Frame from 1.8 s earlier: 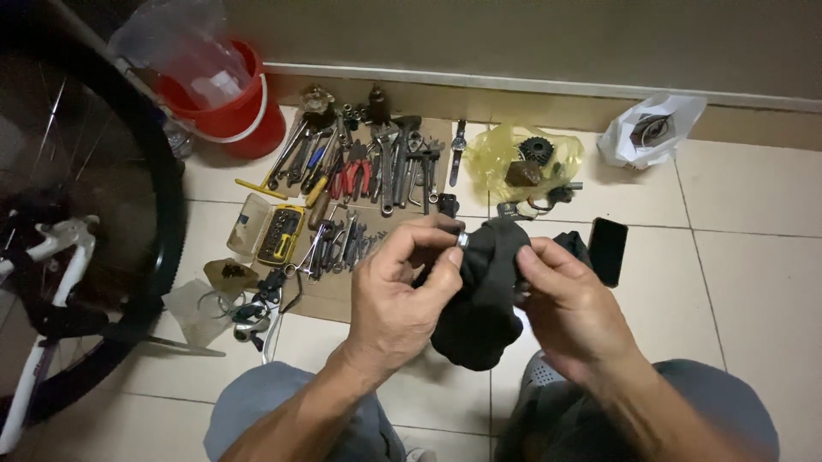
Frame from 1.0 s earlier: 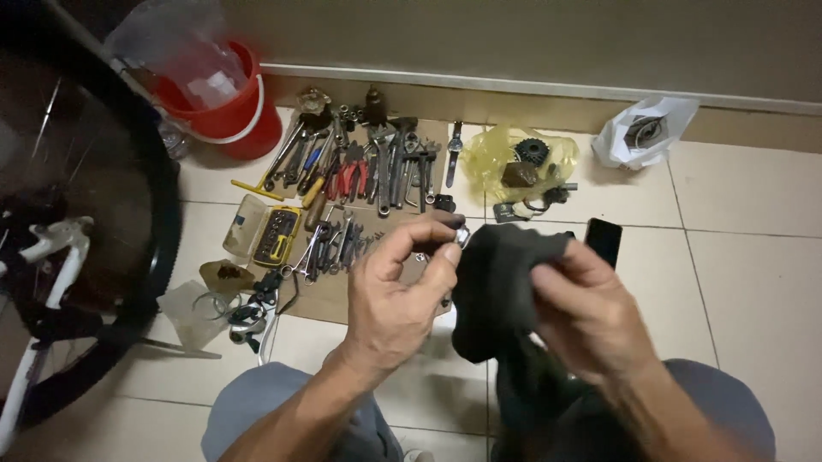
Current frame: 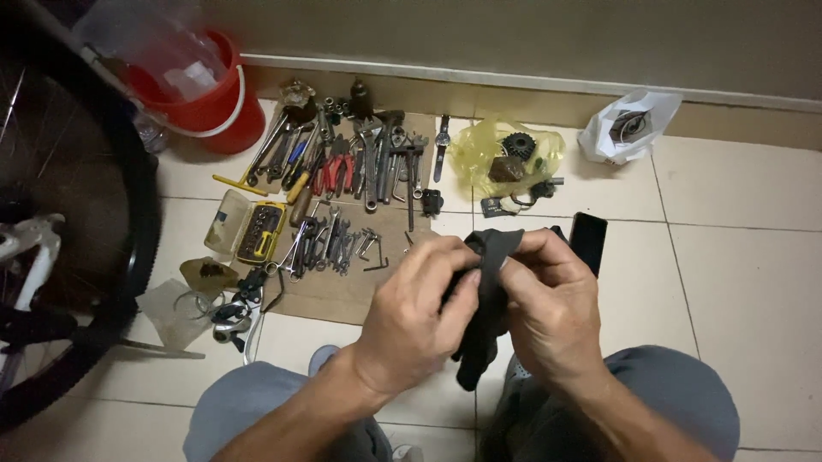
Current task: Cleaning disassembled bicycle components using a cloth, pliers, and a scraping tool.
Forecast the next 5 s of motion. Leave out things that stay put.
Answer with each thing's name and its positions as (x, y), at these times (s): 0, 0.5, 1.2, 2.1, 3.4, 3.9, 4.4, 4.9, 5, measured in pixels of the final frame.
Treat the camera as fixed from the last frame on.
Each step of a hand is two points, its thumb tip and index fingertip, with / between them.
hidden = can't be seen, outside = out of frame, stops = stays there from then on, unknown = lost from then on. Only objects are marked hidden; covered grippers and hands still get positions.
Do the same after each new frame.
small silver metal ring part: hidden hidden hidden (473, 266) (470, 268) (472, 284) (467, 284) (472, 290) (473, 292)
dark cleaning cloth: (483, 302) (483, 273) (477, 301) (475, 317) (478, 321) (479, 322) (465, 335) (481, 336) (482, 341)
left hand: (472, 275)/(472, 257) (479, 283)/(478, 266) (483, 288)/(471, 256) (467, 283)/(472, 247) (467, 287)/(473, 252) (465, 291)/(479, 271) (463, 293)/(470, 272) (466, 303)/(474, 278) (468, 306)/(476, 280)
right hand: (500, 261)/(501, 255) (497, 258)/(502, 244) (496, 258)/(486, 253) (490, 276)/(486, 258) (490, 270)/(491, 260) (483, 281)/(484, 276) (479, 291)/(479, 279) (485, 294)/(485, 297) (485, 292)/(485, 292)

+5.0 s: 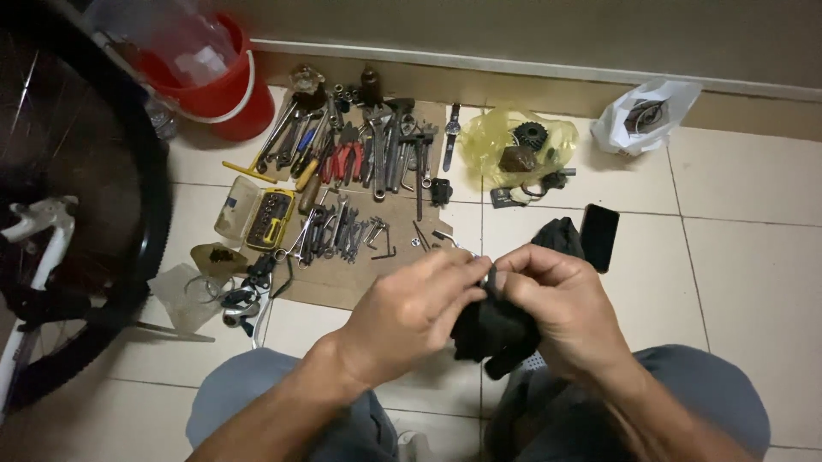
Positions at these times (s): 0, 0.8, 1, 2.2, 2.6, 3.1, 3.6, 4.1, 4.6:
small silver metal ring part: (484, 277) (479, 274) (476, 272) (478, 272) (473, 264) stops
left hand: (478, 291)/(487, 265) (477, 284)/(484, 269) (477, 283)/(482, 267) (477, 286)/(479, 256) (466, 269)/(476, 245) (473, 278)/(478, 255) (475, 285)/(490, 268) (470, 275)/(470, 254) (477, 288)/(491, 271)
right hand: (495, 278)/(495, 279) (502, 291)/(489, 286) (502, 287)/(486, 281) (487, 283)/(485, 275) (502, 270)/(495, 261) (490, 285)/(484, 283) (491, 280)/(485, 276) (482, 279)/(481, 274) (492, 282)/(488, 284)

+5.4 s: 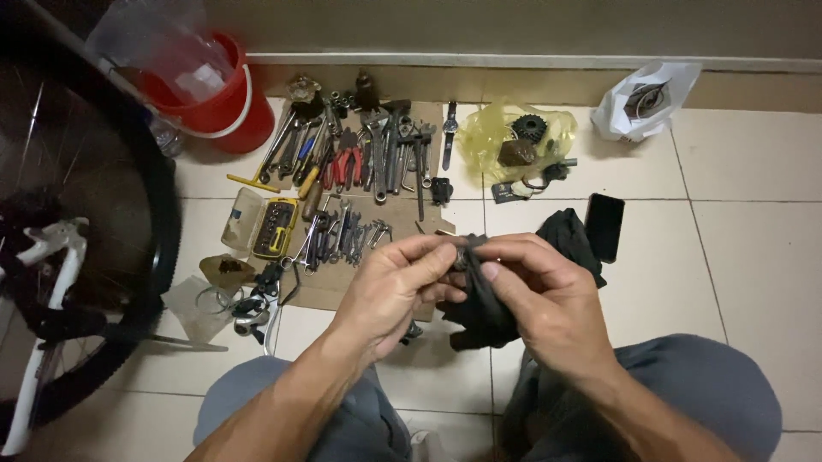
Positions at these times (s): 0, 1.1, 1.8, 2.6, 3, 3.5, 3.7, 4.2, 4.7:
small silver metal ring part: (460, 258) (462, 263) (468, 256) hidden hidden (471, 254) (470, 254) (472, 256) (476, 264)
dark cleaning cloth: (482, 305) (472, 313) (481, 307) (471, 300) (468, 306) (465, 302) (470, 303) (466, 313) (469, 321)
left hand: (454, 256)/(466, 249) (452, 239)/(458, 245) (454, 249)/(468, 242) (468, 252)/(480, 257) (465, 250)/(476, 248) (456, 253)/(471, 245) (456, 256)/(471, 243) (460, 256)/(475, 238) (467, 264)/(482, 248)
right hand: (488, 270)/(476, 253) (489, 254)/(482, 246) (497, 251)/(486, 246) (493, 250)/(487, 245) (489, 248)/(489, 239) (504, 251)/(500, 238) (506, 256)/(499, 240) (490, 263)/(488, 246) (489, 264)/(483, 261)

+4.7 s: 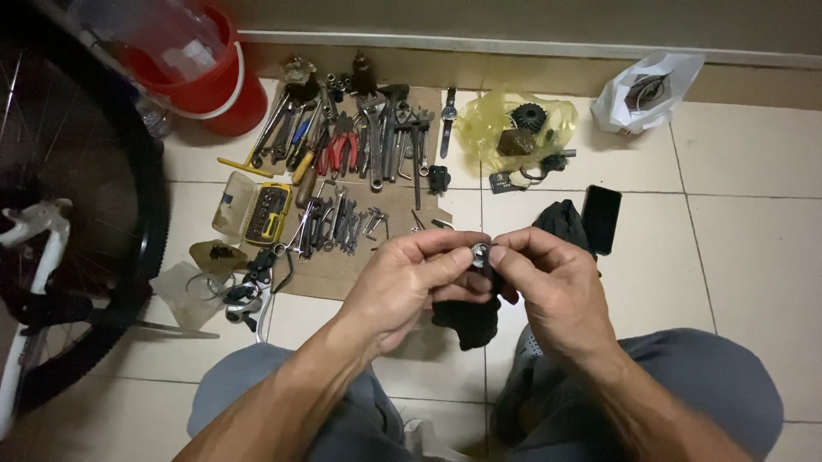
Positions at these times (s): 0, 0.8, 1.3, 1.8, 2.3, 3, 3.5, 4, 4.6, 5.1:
small silver metal ring part: (479, 254) (457, 238) (416, 261) (390, 266) (378, 253) (409, 255) (462, 282) (490, 300) (481, 307) (472, 307)
dark cleaning cloth: (470, 312) (497, 280) (493, 325) (463, 357) (466, 360) (468, 331) (471, 324) (487, 332) (483, 333) (479, 332)
left hand: (470, 254)/(485, 238) (444, 245)/(458, 225) (404, 269)/(421, 245) (378, 272)/(398, 250) (367, 257)/(387, 238) (400, 259)/(416, 242) (456, 287)/(464, 269) (479, 303)/(486, 284) (490, 321)/(483, 292) (479, 317)/(480, 292)
right hand: (492, 255)/(486, 252) (526, 251)/(531, 246) (532, 309)/(540, 311) (462, 341)/(471, 332) (493, 324)/(502, 322) (494, 283)/(494, 283) (495, 299)/(498, 288) (499, 300)/(508, 286) (488, 302)/(495, 293) (481, 311)/(481, 298)

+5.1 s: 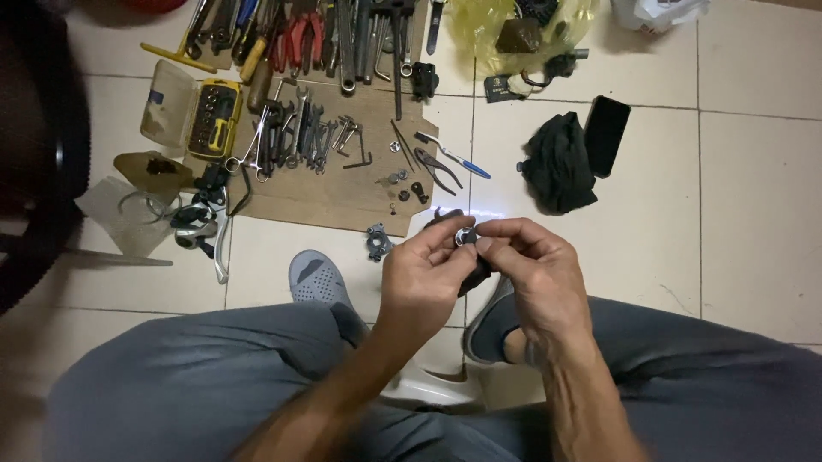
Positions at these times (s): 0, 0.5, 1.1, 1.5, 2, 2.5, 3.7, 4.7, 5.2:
small silver metal ring part: (465, 237) (456, 272) (468, 289) (463, 283) (458, 276) (444, 224) (480, 239) (471, 217) (502, 156)
dark cleaning cloth: (473, 267) (443, 241) (430, 237) (448, 270) (419, 228) (406, 206) (450, 237) (459, 264) (455, 244)
long dark tweezers: (402, 145) (402, 145) (402, 145) (397, 133) (414, 130) (497, 152) (591, 255) (577, 241) (650, 195)
left hand: (473, 250)/(475, 220) (467, 278)/(474, 261) (477, 295)/(482, 279) (493, 314)/(496, 316) (469, 279)/(469, 262) (453, 227)/(455, 207) (488, 251)/(488, 217) (481, 224)/(481, 194) (501, 173)/(516, 125)
right hand: (475, 242)/(476, 227) (489, 220)/(482, 218) (424, 170)/(425, 170) (405, 157)/(412, 157) (407, 146)/(416, 144) (482, 184)/(490, 164) (529, 254)/(540, 237) (523, 233)/(531, 223) (559, 179)/(580, 169)

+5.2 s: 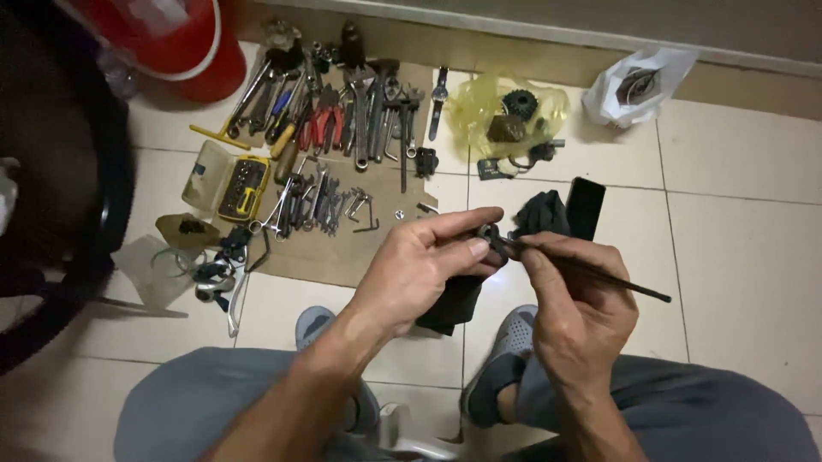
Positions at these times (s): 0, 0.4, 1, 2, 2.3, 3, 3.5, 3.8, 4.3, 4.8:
small silver metal ring part: (488, 234) (485, 231) (482, 237) (474, 231) (475, 231) (473, 230) (476, 231) (475, 229) (477, 230) (473, 223)
left hand: (488, 247)/(499, 210) (482, 242)/(493, 218) (479, 247)/(489, 225) (469, 239)/(480, 214) (470, 240)/(480, 216) (468, 238)/(477, 215) (469, 239)/(479, 217) (468, 237)/(478, 215) (470, 238)/(480, 216) (465, 232)/(475, 211)

